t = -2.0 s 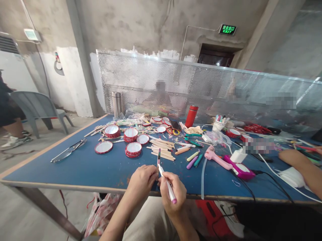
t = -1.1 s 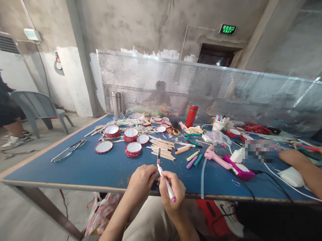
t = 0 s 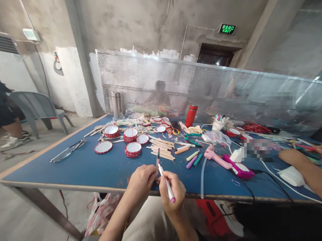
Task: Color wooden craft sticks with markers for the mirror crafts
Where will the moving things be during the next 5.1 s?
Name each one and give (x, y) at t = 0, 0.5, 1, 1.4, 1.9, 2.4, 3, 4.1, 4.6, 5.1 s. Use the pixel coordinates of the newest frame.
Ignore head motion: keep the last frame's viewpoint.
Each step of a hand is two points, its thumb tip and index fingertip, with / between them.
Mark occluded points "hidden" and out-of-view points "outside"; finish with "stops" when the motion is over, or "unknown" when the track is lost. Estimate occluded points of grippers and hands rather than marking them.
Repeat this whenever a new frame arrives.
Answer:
white marker with purple end: (167, 182) (168, 181) (166, 182) (172, 180) (185, 167) (210, 176) (185, 164) (170, 168) (165, 172) (165, 174)
left hand: (156, 171)/(154, 179) (156, 172)/(154, 180) (156, 171)/(155, 179) (156, 171)/(154, 180) (154, 170)/(154, 177) (154, 171)/(154, 178) (154, 171)/(155, 177) (153, 166)/(154, 170) stops
right hand: (164, 178)/(162, 175) (165, 178)/(163, 174) (164, 179)/(161, 175) (168, 178)/(169, 174) (180, 167)/(175, 165) (206, 178)/(199, 175) (179, 171)/(176, 156) (164, 168)/(162, 167) (157, 181)/(159, 174) (157, 186)/(164, 183)

